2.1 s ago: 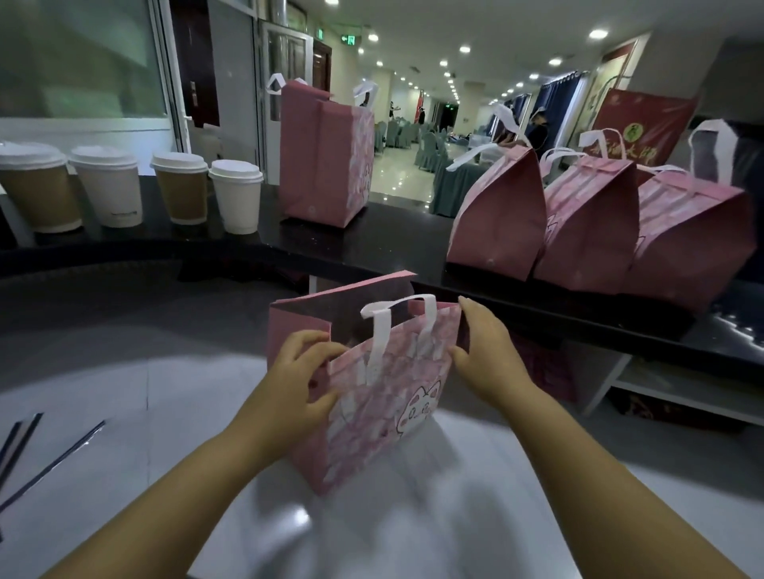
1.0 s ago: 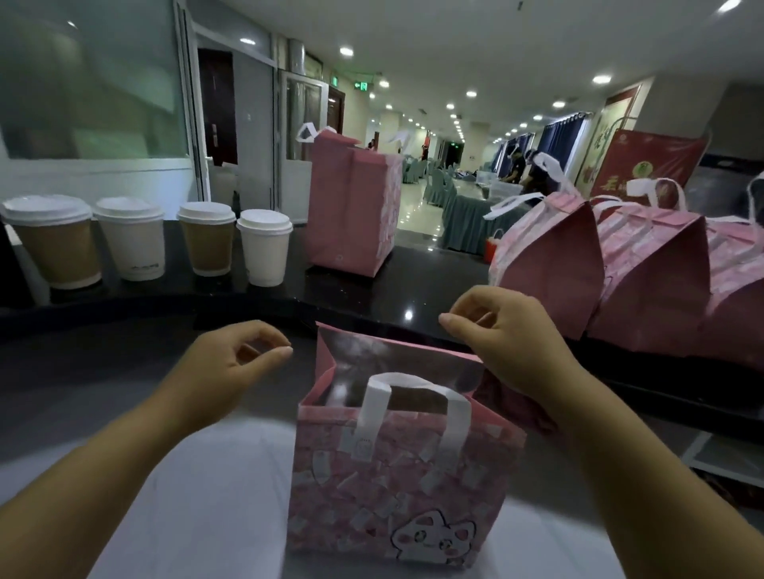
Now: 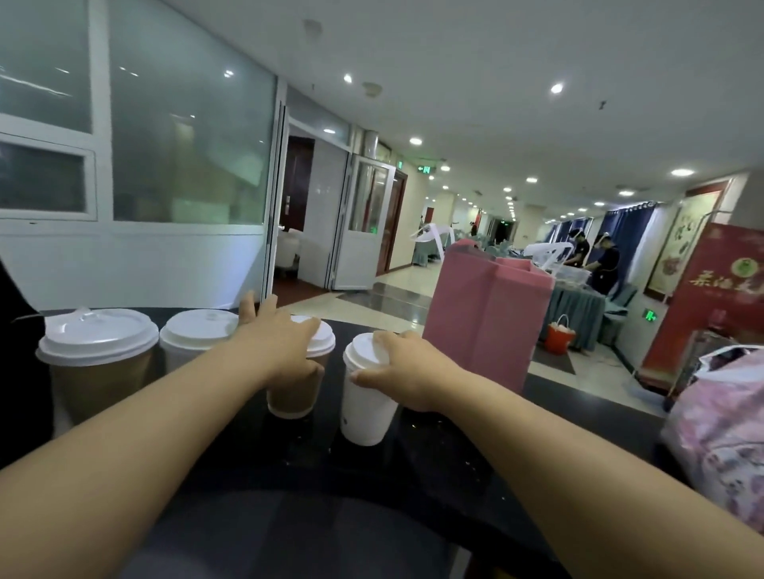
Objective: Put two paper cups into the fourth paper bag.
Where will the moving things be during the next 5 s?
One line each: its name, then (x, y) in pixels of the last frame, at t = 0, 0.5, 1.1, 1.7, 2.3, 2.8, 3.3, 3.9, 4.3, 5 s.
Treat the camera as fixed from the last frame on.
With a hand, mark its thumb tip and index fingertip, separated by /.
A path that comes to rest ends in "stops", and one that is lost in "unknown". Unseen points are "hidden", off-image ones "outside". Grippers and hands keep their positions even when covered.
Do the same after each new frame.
white lidded paper cup: (369, 394) (447, 413) outside outside outside outside outside outside outside outside
brown paper cup with white lid: (297, 376) (336, 434) outside outside outside stops
left hand: (327, 362)/(319, 319) (353, 412)/(357, 332) outside outside outside outside outside outside outside outside
right hand: (349, 375)/(371, 347) (426, 388)/(448, 324) outside/(594, 554) unknown

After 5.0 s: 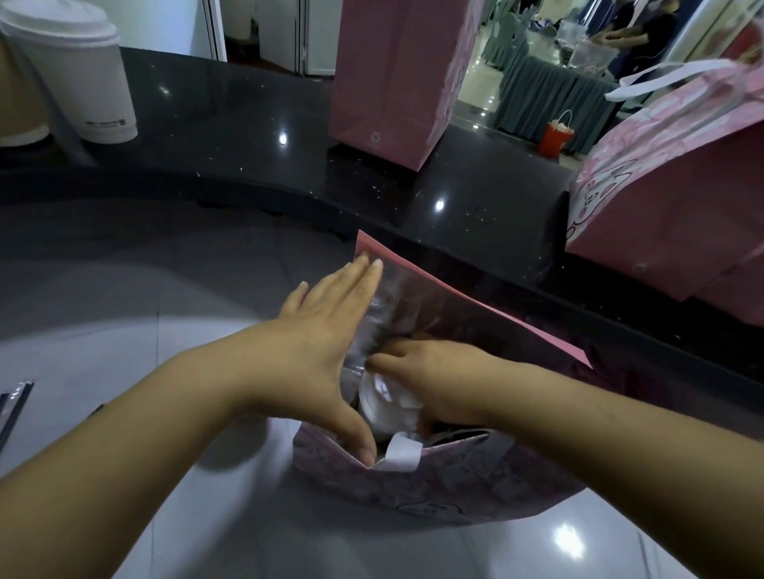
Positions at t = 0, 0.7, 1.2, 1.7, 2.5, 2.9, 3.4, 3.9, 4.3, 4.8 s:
white lidded paper cup: (388, 404) (393, 388) hidden hidden hidden hidden hidden (379, 400) stops
brown paper cup with white lid: (234, 411) (234, 411) (234, 411) (223, 393) (123, 341) (448, 238) (523, 363) (474, 402) (460, 427) (444, 423)
left hand: (377, 466)/(386, 260) (380, 423)/(362, 234) (289, 304)/(286, 291) (239, 427)/(214, 334) (203, 391)/(145, 179) (382, 331)/(362, 169) (393, 404)/(409, 253) (387, 464)/(432, 272) (389, 478)/(429, 275) (394, 476)/(421, 271)
right hand: (409, 405)/(361, 360) (424, 394)/(369, 361) (373, 346)/(370, 286) (191, 406)/(214, 350) (119, 347)/(211, 187) (464, 201)/(496, 113) (511, 370)/(506, 249) (466, 410)/(439, 321) (460, 403)/(450, 367) (454, 404)/(438, 366)

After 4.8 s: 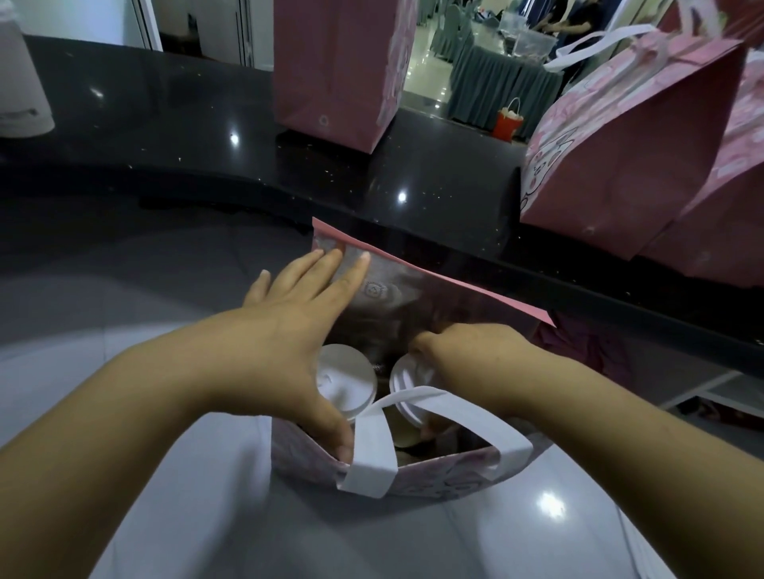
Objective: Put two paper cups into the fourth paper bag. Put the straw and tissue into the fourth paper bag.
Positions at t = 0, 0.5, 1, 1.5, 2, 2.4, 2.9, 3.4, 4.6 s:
brown paper cup with white lid: (415, 400) (409, 404) (422, 414) hidden hidden hidden hidden hidden hidden
wrapped black straws: outside outside outside outside outside outside outside outside (715, 516)
left hand: (364, 455)/(375, 244) (363, 441)/(368, 234) (368, 403)/(347, 223) (302, 403)/(283, 342) outside outside outside outside (639, 524)/(660, 536)
right hand: (424, 380)/(406, 345) (420, 390)/(398, 359) (418, 375)/(397, 350) (405, 338)/(411, 303) outside/(18, 500) (31, 529)/(66, 490) (20, 528)/(56, 491) (13, 518)/(43, 495) (718, 569)/(717, 557)

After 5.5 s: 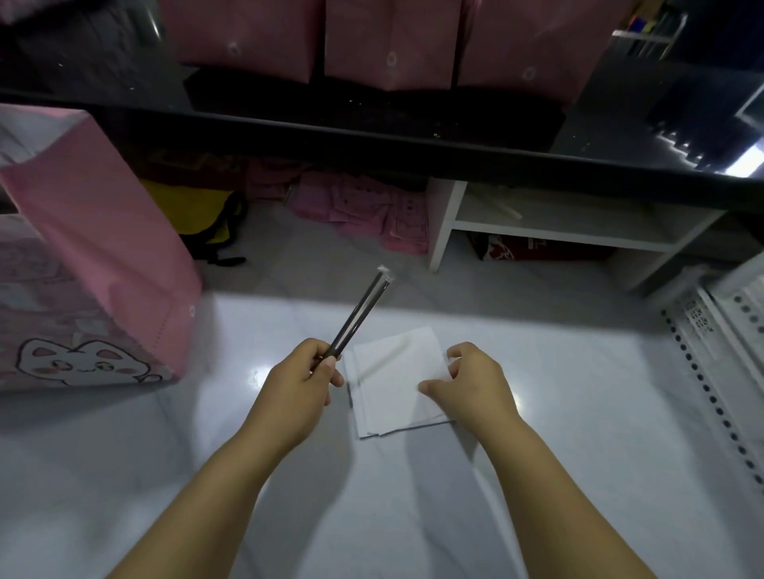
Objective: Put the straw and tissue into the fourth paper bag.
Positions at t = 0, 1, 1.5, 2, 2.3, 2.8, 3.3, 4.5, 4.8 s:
wrapped black straws: (352, 322) (321, 329) (334, 327) (326, 326) (313, 321) (326, 324) (265, 213) outside outside
white tissues: (398, 382) (370, 391) (381, 390) (411, 371) (384, 379) (362, 392) (343, 308) outside hidden
left hand: (326, 357)/(340, 361) (321, 370)/(316, 380) (331, 368)/(326, 379) (318, 357)/(326, 364) (310, 353)/(322, 368) (323, 369)/(328, 363) (278, 272)/(281, 267) outside outside
right hand: (420, 380)/(446, 354) (426, 374)/(455, 352) (440, 369)/(447, 383) (506, 329)/(502, 332) (439, 346)/(439, 351) (393, 366)/(406, 338) (379, 276)/(381, 277) outside outside

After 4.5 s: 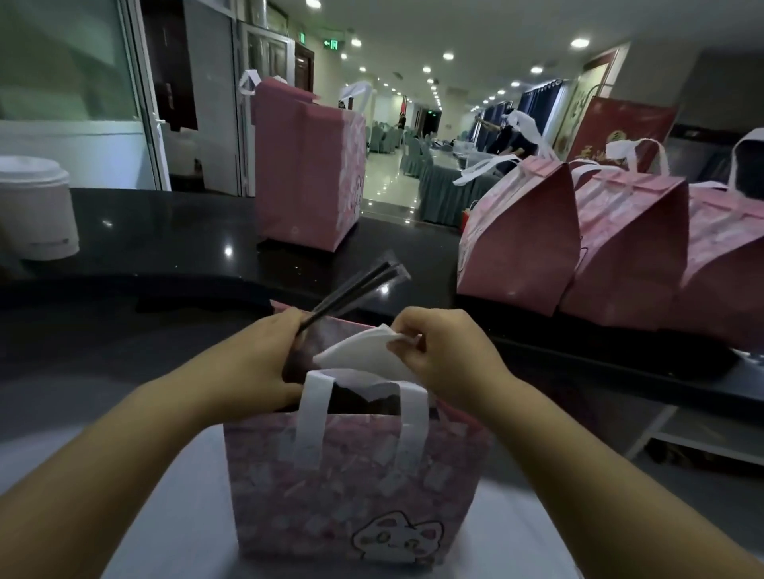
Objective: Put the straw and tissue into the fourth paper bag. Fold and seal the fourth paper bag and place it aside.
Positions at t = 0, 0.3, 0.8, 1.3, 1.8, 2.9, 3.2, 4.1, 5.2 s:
pink cat-print bag: (352, 454) (352, 454) (352, 454) (352, 454) (352, 454) (357, 462) (357, 450) (365, 449) (368, 462)
wrapped black straws: (346, 296) (351, 287) (407, 274) (406, 345) hidden hidden hidden hidden hidden
left hand: (334, 392)/(329, 332) (327, 331)/(310, 345) (377, 296)/(362, 317) (327, 362)/(323, 329) (325, 365)/(316, 315) (326, 421)/(319, 378) (326, 407)/(314, 353) (317, 486)/(297, 440) (318, 393)/(340, 371)
right hand: (391, 337)/(391, 337) (373, 339)/(381, 317) (440, 240)/(436, 254) (402, 319)/(403, 299) (362, 362)/(357, 331) (410, 426)/(417, 407) (417, 417)/(432, 384) (446, 505)/(439, 476) (460, 430)/(431, 394)

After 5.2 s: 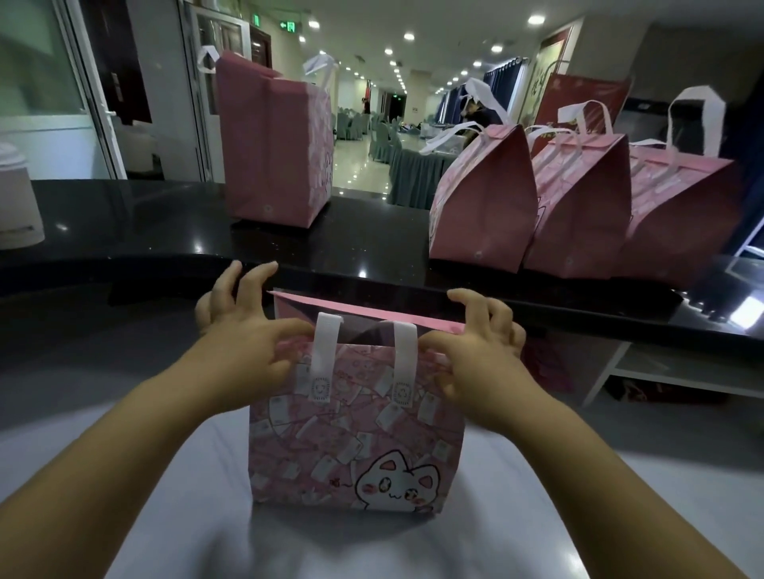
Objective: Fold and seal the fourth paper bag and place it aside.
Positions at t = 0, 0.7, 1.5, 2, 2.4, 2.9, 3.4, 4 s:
left hand: (304, 348)/(323, 328) (299, 358)/(325, 328) (303, 359)/(328, 332) (305, 353)/(327, 316) (304, 351)/(324, 328) (305, 348)/(329, 318) (309, 352)/(325, 325) (300, 375)/(309, 349)
right hand: (437, 369)/(409, 340) (438, 368)/(418, 342) (427, 374)/(393, 381) (439, 354)/(408, 334) (418, 354)/(414, 304) (424, 353)/(412, 326) (419, 355)/(416, 329) (422, 354)/(422, 339)

